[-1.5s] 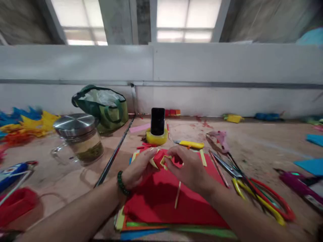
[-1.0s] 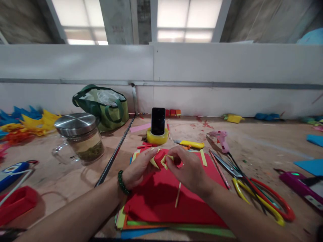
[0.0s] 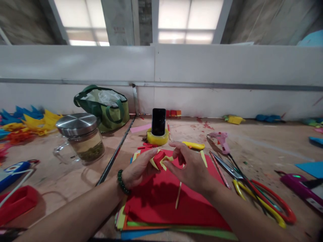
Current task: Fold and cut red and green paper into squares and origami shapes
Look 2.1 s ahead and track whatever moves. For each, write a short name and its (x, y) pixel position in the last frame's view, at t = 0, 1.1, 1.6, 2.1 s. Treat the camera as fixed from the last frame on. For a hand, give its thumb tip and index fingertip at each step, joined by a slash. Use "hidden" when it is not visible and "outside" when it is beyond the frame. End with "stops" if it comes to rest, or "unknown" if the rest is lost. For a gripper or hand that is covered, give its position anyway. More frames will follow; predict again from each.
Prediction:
small red and yellow-green origami cube: (161, 161) (158, 164) (166, 145) (176, 120)
left hand: (159, 149)/(163, 151) (166, 176)/(166, 144) (160, 151)/(164, 145) (161, 152)/(157, 142)
right hand: (167, 160)/(169, 146) (163, 164)/(162, 157) (168, 147)/(166, 140) (176, 122)/(177, 118)

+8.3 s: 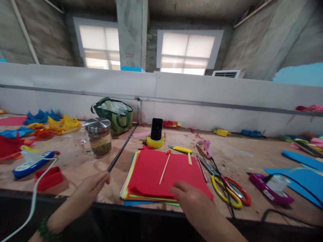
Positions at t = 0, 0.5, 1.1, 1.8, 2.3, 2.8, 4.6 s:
red paper sheet: (168, 173) (168, 173) (168, 173) (168, 173) (168, 173) (168, 173) (158, 182)
left hand: (107, 175)/(107, 183) (91, 173)/(91, 178) (137, 161)/(140, 160) (151, 165)/(155, 165) (154, 158)/(161, 156) (156, 164)/(157, 158) (139, 222)/(152, 197)
right hand: (181, 194)/(169, 191) (168, 154)/(167, 150) (175, 157)/(172, 161) (192, 171)/(188, 176) (212, 178)/(202, 178) (208, 191)/(200, 182) unknown

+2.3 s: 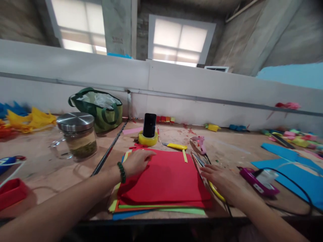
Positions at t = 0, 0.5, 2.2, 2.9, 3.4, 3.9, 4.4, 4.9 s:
red paper sheet: (163, 176) (163, 176) (153, 187) (155, 183) (151, 184) (150, 184) (149, 188) (147, 191)
left hand: (148, 159)/(154, 156) (149, 165)/(150, 158) outside/(146, 209) (146, 178)/(143, 184) (143, 179)/(141, 183) (147, 172)/(144, 180) (151, 166)/(153, 168) (148, 153)/(142, 150)
right hand: (209, 177)/(198, 177) (206, 192)/(197, 182) unknown

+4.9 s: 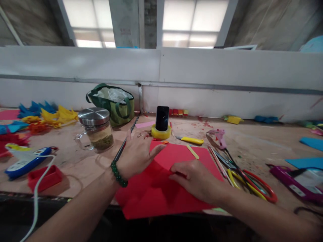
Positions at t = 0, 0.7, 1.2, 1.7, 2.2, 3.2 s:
red paper sheet: (164, 185) (162, 189) (160, 189) (161, 191) (162, 196) (167, 171)
left hand: (165, 147)/(157, 145) (168, 169)/(165, 170) (132, 115)/(134, 125) (166, 165)/(167, 153) (170, 169)/(169, 170) (156, 144)/(156, 148)
right hand: (172, 174)/(172, 179) (171, 171)/(176, 178) (173, 172)/(182, 179) (172, 172)/(178, 179) (171, 174)/(177, 182) (229, 157)/(210, 142)

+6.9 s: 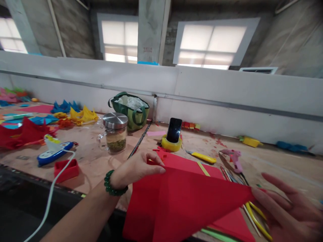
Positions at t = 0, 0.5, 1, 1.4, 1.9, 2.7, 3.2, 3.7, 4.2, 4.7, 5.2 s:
red paper sheet: (179, 200) (177, 197) (175, 189) (185, 189) (197, 219) (186, 224) (205, 232) outside (205, 215) (186, 193) (188, 186)
left hand: (166, 170)/(163, 170) (161, 170)/(155, 173) (171, 160)/(167, 162) (186, 172)/(181, 142) (171, 214)/(170, 189) (165, 177)/(158, 169) (140, 151)/(135, 152) outside/(183, 206) (170, 204)/(168, 213) (166, 181)/(163, 172) (175, 167)/(170, 167)
right hand: (255, 186)/(263, 173) (258, 195)/(274, 180) (257, 192)/(261, 180) (233, 216)/(230, 202) unknown

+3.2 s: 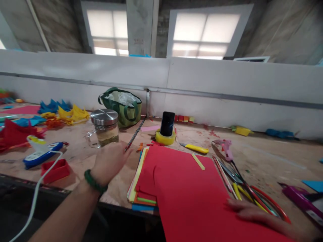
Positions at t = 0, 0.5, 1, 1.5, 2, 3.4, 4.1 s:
red paper sheet: (194, 216) (214, 223) (195, 201) (179, 183) (180, 176) (189, 180) (186, 183)
left hand: (131, 146)/(127, 147) outside/(172, 195) (161, 193)/(160, 203) (159, 173)/(157, 165) (167, 159)/(162, 160) (165, 151)/(164, 153) (162, 153)/(156, 154)

